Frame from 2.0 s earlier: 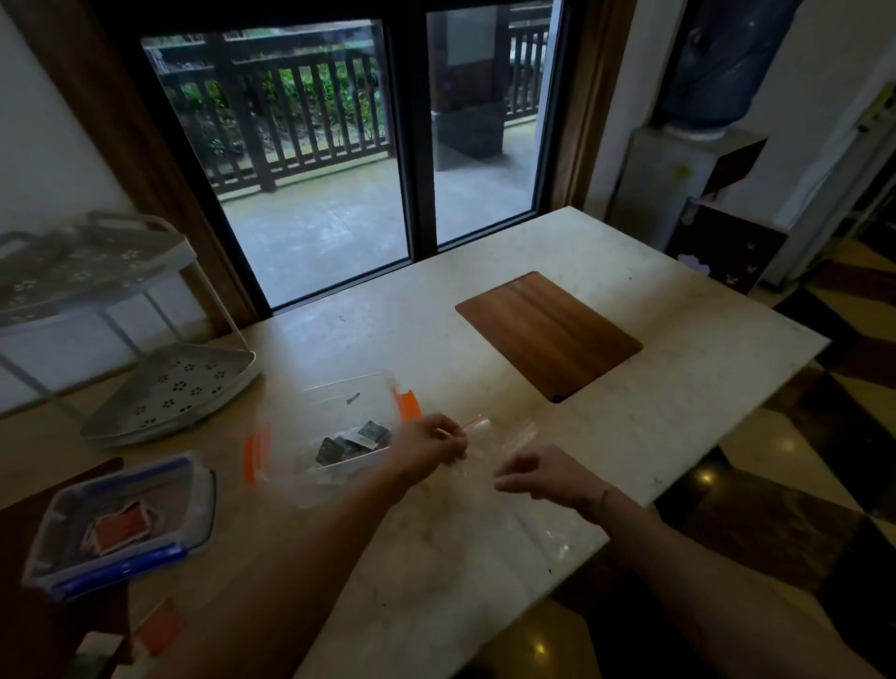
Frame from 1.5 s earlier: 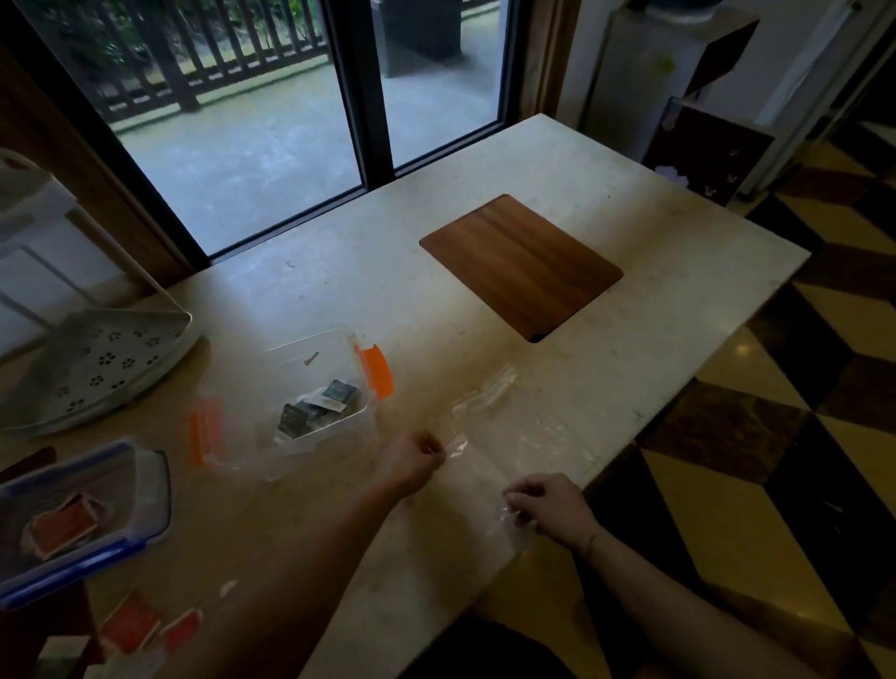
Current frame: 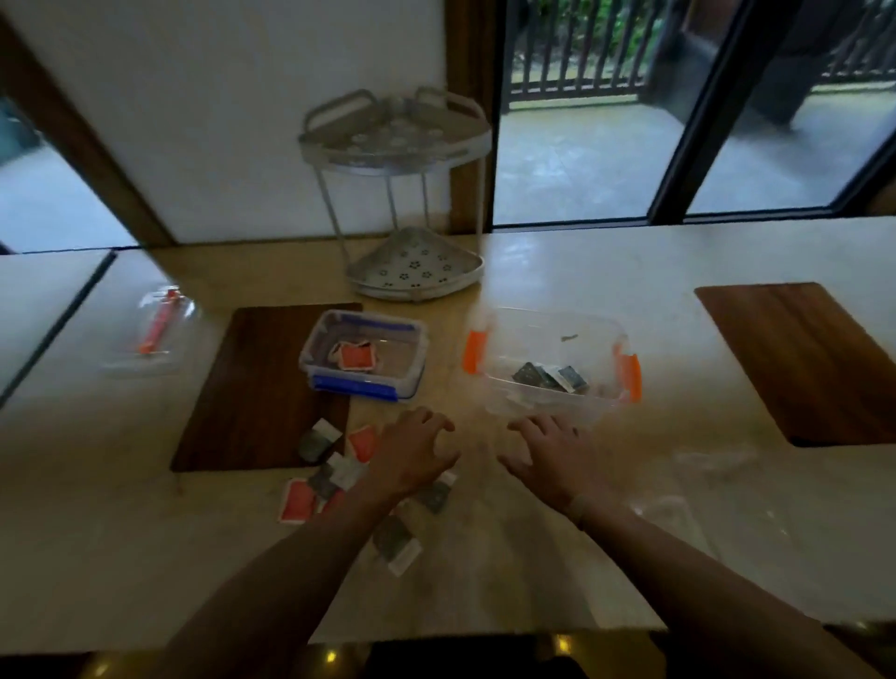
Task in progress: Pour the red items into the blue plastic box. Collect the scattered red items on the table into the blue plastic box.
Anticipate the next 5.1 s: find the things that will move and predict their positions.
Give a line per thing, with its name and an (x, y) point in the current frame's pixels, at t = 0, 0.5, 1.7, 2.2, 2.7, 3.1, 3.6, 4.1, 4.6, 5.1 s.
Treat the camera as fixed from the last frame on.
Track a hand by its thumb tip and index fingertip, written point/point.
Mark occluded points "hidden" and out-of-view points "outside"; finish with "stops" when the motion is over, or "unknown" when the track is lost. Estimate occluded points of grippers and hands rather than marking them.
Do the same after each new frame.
red packet: (297, 501) (297, 501) (285, 477) (362, 439) (370, 441) (345, 412) (310, 516) (341, 514) (345, 517) (283, 485)
red packet: (364, 442) (364, 442) (364, 442) (364, 442) (372, 448) (349, 422) (310, 528) (344, 521) (348, 524) (284, 491)
red packet: (393, 479) (393, 479) (399, 487) (381, 516) (375, 522) (373, 501) (388, 482) (420, 491) (434, 487) (401, 470)
red packet: hidden (336, 515) (336, 515) (336, 515) (336, 515) (340, 499) (359, 479) (403, 494) (419, 493) (385, 473)
red packet: (333, 504) (333, 504) (333, 504) (333, 504) (333, 504) (333, 504) (333, 504) (346, 517) (347, 520) (285, 487)
left hand: (453, 450)/(445, 426) (289, 459)/(292, 441) (291, 470)/(290, 458) (354, 434)/(363, 424) (374, 436)/(370, 423) (348, 410)/(350, 406) (312, 507)/(306, 492) (343, 512)/(341, 514) (341, 501)/(327, 502) (283, 480)/(274, 465)
right hand: (493, 452)/(501, 424) (370, 455)/(382, 430) (390, 474)/(394, 462) (372, 509)/(379, 480) (372, 509)/(372, 493) (367, 496)/(373, 480) (383, 470)/(385, 463) (419, 484)/(417, 471) (432, 480)/(428, 466) (399, 461)/(397, 449)

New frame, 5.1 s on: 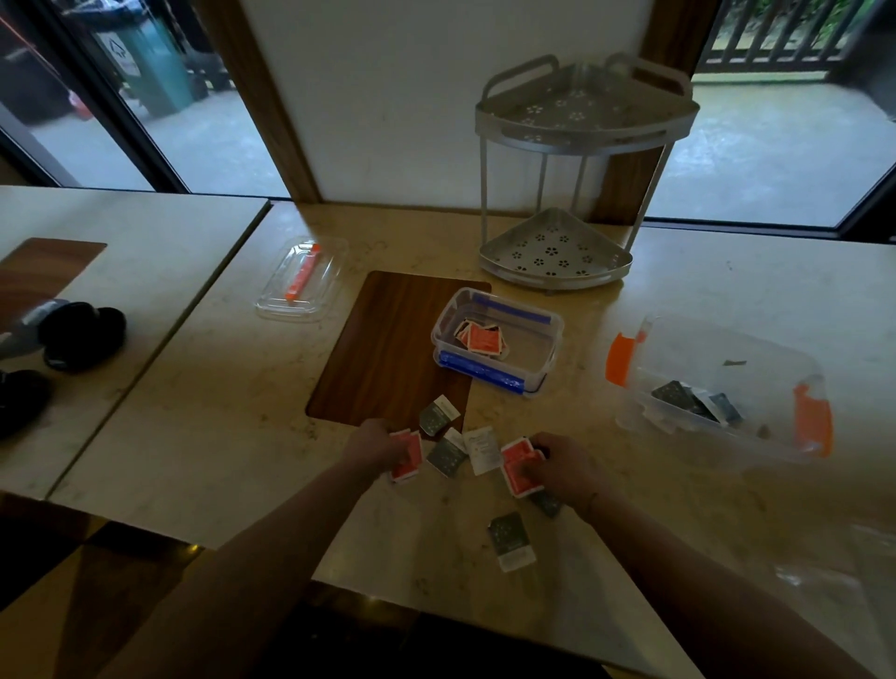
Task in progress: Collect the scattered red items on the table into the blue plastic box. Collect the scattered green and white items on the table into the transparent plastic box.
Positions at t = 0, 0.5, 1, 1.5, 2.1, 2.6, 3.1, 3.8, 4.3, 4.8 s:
red packet: (405, 454) (427, 399) (471, 336) (491, 335) (493, 355) (494, 343) stops
red packet: (407, 461) (431, 406) (470, 337) (486, 332) (487, 351) (487, 343) hidden hidden hidden hidden
red packet: (521, 466) (508, 422) (530, 358) (522, 350) (515, 360) (514, 353) (533, 352) stops
red packet: (524, 473) (493, 414) (504, 329) (504, 307) (506, 315) (498, 313) hidden hidden hidden hidden
red packet: (407, 456) (439, 396) (484, 334) (501, 334) (501, 350) (501, 330) hidden hidden hidden hidden
green and white packet: (448, 452) (448, 452) (448, 452) (448, 452) (448, 452) (448, 452) (448, 452) (448, 452) (449, 446) (438, 420)
green and white packet: (546, 501) (546, 501) (546, 501) (546, 501) (546, 501) (546, 501) (546, 501) (550, 487) (547, 493) (507, 535)
left hand: (409, 450)/(398, 433) (427, 389)/(426, 382) (469, 331)/(468, 321) (495, 321)/(491, 327) (502, 336)/(503, 336) (494, 332)/(498, 314) (472, 349)/(472, 340) (453, 449)/(447, 430) (450, 436)/(450, 432) (434, 410)/(433, 406)
right hand: (522, 457)/(519, 443) (504, 408)/(506, 398) (528, 344)/(532, 334) (510, 333)/(512, 334) (510, 334)/(509, 328) (502, 348)/(510, 327) (514, 359)/(524, 342) (548, 487)/(562, 462) (546, 483)/(550, 481) (506, 541)/(496, 507)

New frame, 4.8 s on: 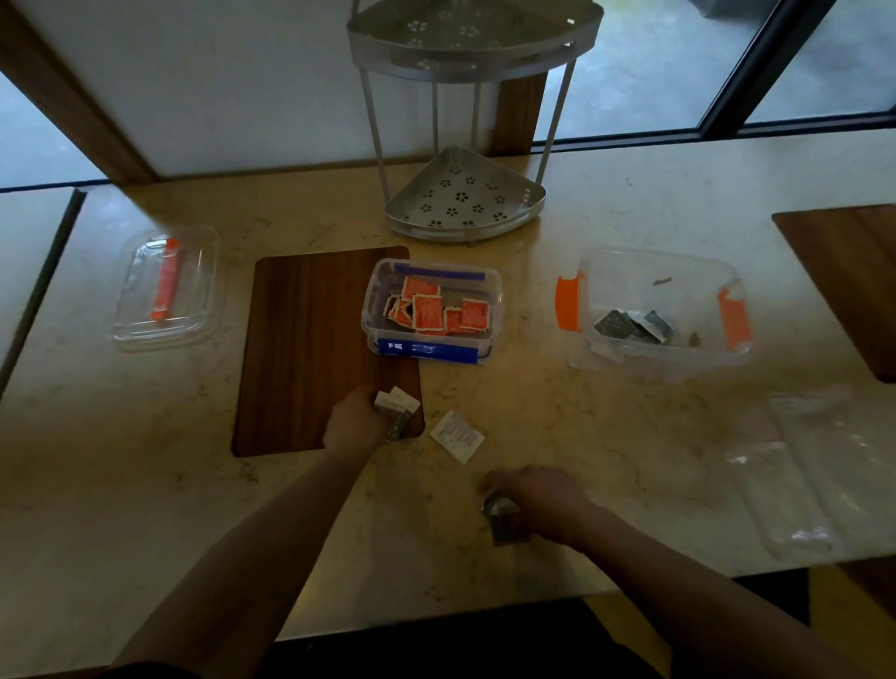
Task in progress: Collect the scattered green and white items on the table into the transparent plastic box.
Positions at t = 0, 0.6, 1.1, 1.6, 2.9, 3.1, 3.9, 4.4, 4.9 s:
green and white packet: (400, 406) (406, 404) (452, 433) (460, 436) (657, 287) (639, 290) (604, 341) (606, 347) (621, 337)
green and white packet: (393, 413) (403, 411) (445, 437) (455, 439) (648, 298) (631, 300) (601, 346) (602, 351) (617, 339)
white packet: (456, 437) (456, 437) (465, 442) (466, 444) (668, 284) (653, 287) (621, 340) (623, 345) (641, 341)
green and white packet: (501, 510) (508, 503) (529, 450) (540, 457) (737, 298) (705, 293) (670, 340) (665, 345) (677, 342)
green and white packet: (508, 528) (511, 514) (529, 459) (541, 464) (730, 305) (700, 300) (670, 347) (666, 351) (681, 346)
left hand: (389, 406)/(384, 401) (408, 404)/(402, 395) (448, 433)/(467, 403) (456, 438)/(459, 422) (653, 289)/(643, 274) (641, 289)/(632, 276) (612, 335)/(612, 329) (604, 331)/(608, 330) (640, 309)/(639, 296)
right hand: (503, 518)/(483, 486) (507, 499)/(501, 483) (531, 451)/(533, 437) (546, 454)/(551, 441) (731, 300)/(722, 284) (704, 293)/(689, 281) (666, 334)/(655, 328) (653, 337)/(643, 327) (674, 303)/(660, 287)

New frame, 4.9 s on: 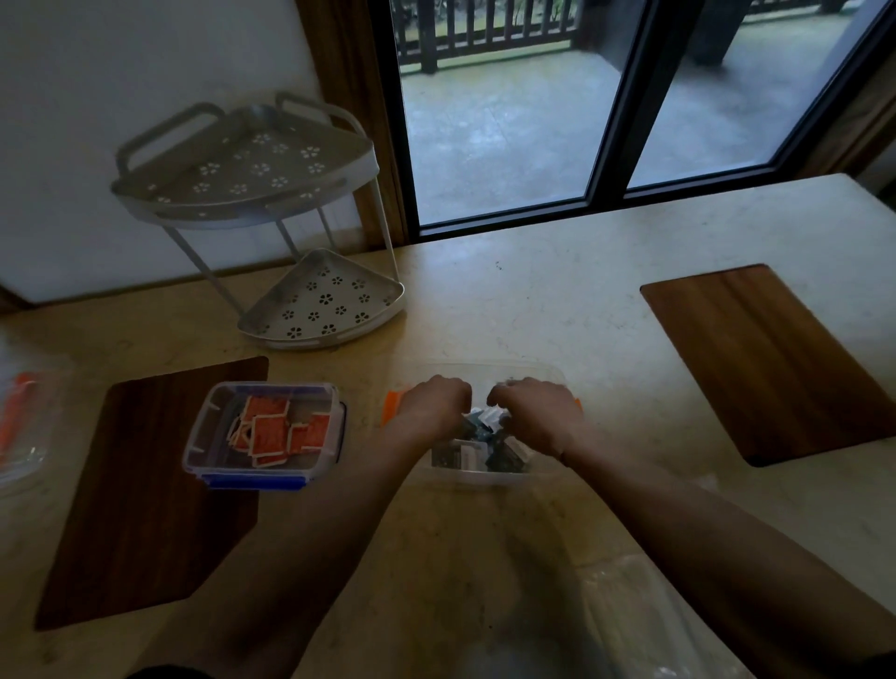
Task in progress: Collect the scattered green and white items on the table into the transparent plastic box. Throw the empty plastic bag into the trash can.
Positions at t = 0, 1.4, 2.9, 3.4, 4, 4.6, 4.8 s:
small clear plastic bag: (633, 616) (633, 616) (702, 598) outside outside outside outside
large clear plastic bag: (714, 553) (714, 553) (800, 614) outside outside outside outside
left hand: (469, 421)/(470, 405) (654, 537)/(644, 505) (693, 567)/(696, 575) outside outside outside outside
right hand: (502, 413)/(490, 394) (796, 575)/(821, 535) outside outside outside outside outside

